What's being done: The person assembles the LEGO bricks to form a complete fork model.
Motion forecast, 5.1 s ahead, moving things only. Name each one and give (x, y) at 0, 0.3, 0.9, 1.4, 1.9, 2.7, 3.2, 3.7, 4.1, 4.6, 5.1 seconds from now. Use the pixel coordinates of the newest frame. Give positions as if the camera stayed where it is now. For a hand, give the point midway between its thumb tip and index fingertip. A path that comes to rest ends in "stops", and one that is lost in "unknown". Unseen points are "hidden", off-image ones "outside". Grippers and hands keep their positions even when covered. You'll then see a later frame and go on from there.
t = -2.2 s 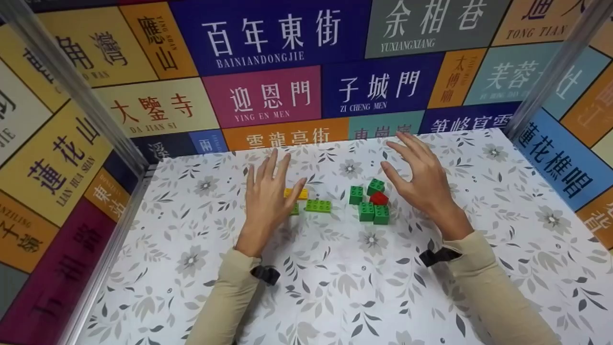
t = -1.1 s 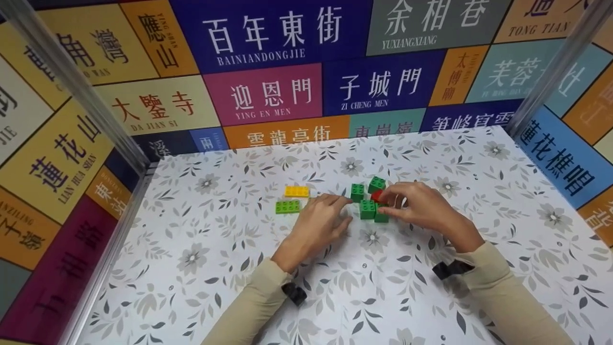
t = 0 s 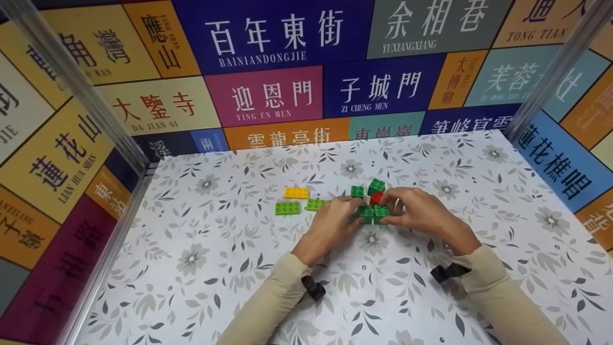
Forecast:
green square brick: (365, 215) (363, 219) (348, 227) (351, 230) (351, 231) (352, 234) stops
green square brick: (380, 214) (380, 214) (379, 215) (365, 215) (356, 218) (354, 222) stops
left hand: (370, 207) (368, 212) (354, 222) (355, 225) stops
right hand: (388, 212) (388, 212) (386, 211) (372, 211) (363, 214) (360, 219) (359, 220) stops

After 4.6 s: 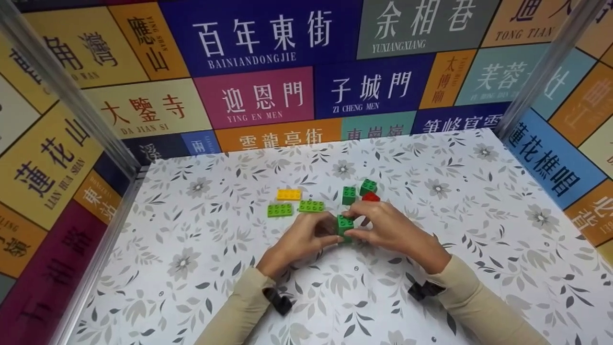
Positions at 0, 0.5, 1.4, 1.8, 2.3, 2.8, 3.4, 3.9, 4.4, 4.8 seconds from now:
green square brick: (345, 237) (345, 237) (345, 236) (341, 210) (332, 195) stops
green square brick: (345, 225) (345, 224) (346, 222) (343, 198) (333, 181) stops
lime green flat plate: (280, 210) (280, 210) (280, 210) (280, 210) (280, 210) (281, 210) (282, 210) (281, 211) (285, 212) (299, 224)
lime green flat plate: (311, 206) (311, 206) (311, 206) (311, 206) (311, 206) (311, 206) (312, 207) (309, 207) (313, 214) (327, 223)
left hand: (348, 231) (348, 231) (344, 229) (310, 207) (285, 206) (281, 206) (282, 206) (282, 207) (286, 208) (299, 219)
right hand: (352, 223) (354, 224) (352, 220) (349, 197) (338, 178) (337, 173) (317, 201) (313, 207) (318, 214) (330, 222)

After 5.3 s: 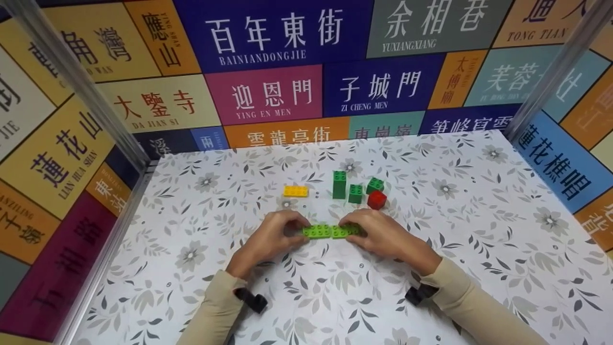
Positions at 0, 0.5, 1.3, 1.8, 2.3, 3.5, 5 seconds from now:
green square brick: (375, 185) (375, 185) (375, 185) (375, 185) (381, 188) (380, 182) (356, 225)
right hand: (348, 228) (348, 228) (375, 192) (387, 181) (389, 186) (386, 176) (359, 219)

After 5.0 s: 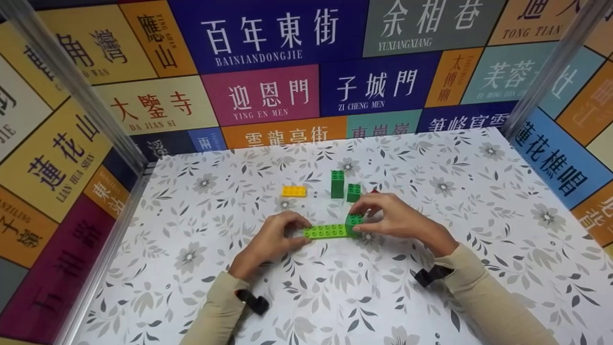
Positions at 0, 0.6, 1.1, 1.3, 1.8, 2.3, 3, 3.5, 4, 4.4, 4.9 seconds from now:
right hand: (357, 218) (357, 219) (355, 221) (356, 221) (354, 222) (353, 221) (351, 213) (377, 191) (382, 194) (379, 197) (372, 195)

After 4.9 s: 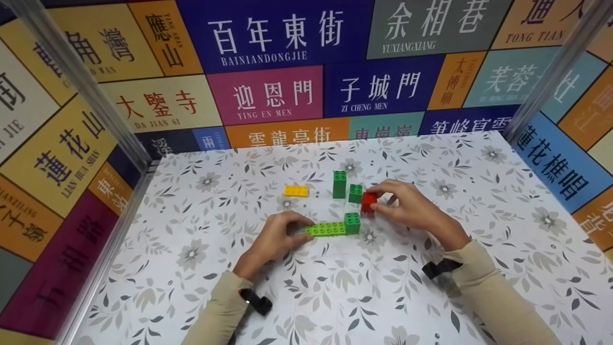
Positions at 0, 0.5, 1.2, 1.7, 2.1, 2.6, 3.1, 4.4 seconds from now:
red brick: (369, 201) (360, 195) (342, 207) (336, 216) (334, 220) stops
right hand: (374, 196) (367, 189) (349, 202) (343, 211) (341, 215) (340, 218) stops

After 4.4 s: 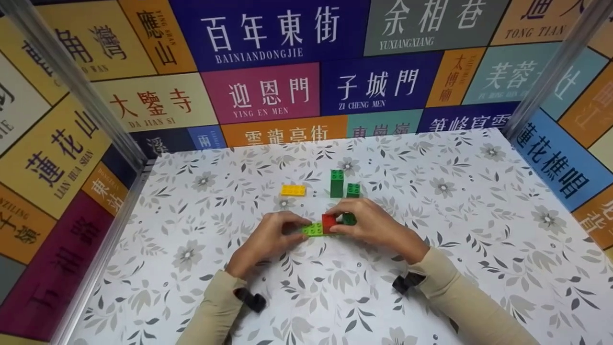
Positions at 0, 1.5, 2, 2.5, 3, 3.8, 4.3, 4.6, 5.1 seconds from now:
green square brick: (352, 191) (353, 193) (352, 195) (353, 191) (350, 186) (330, 198) (318, 207) (309, 213) (307, 224)
right hand: (334, 219) (362, 185) (360, 188) (362, 184) (358, 182) (338, 194) (327, 203) (319, 208) (315, 218)

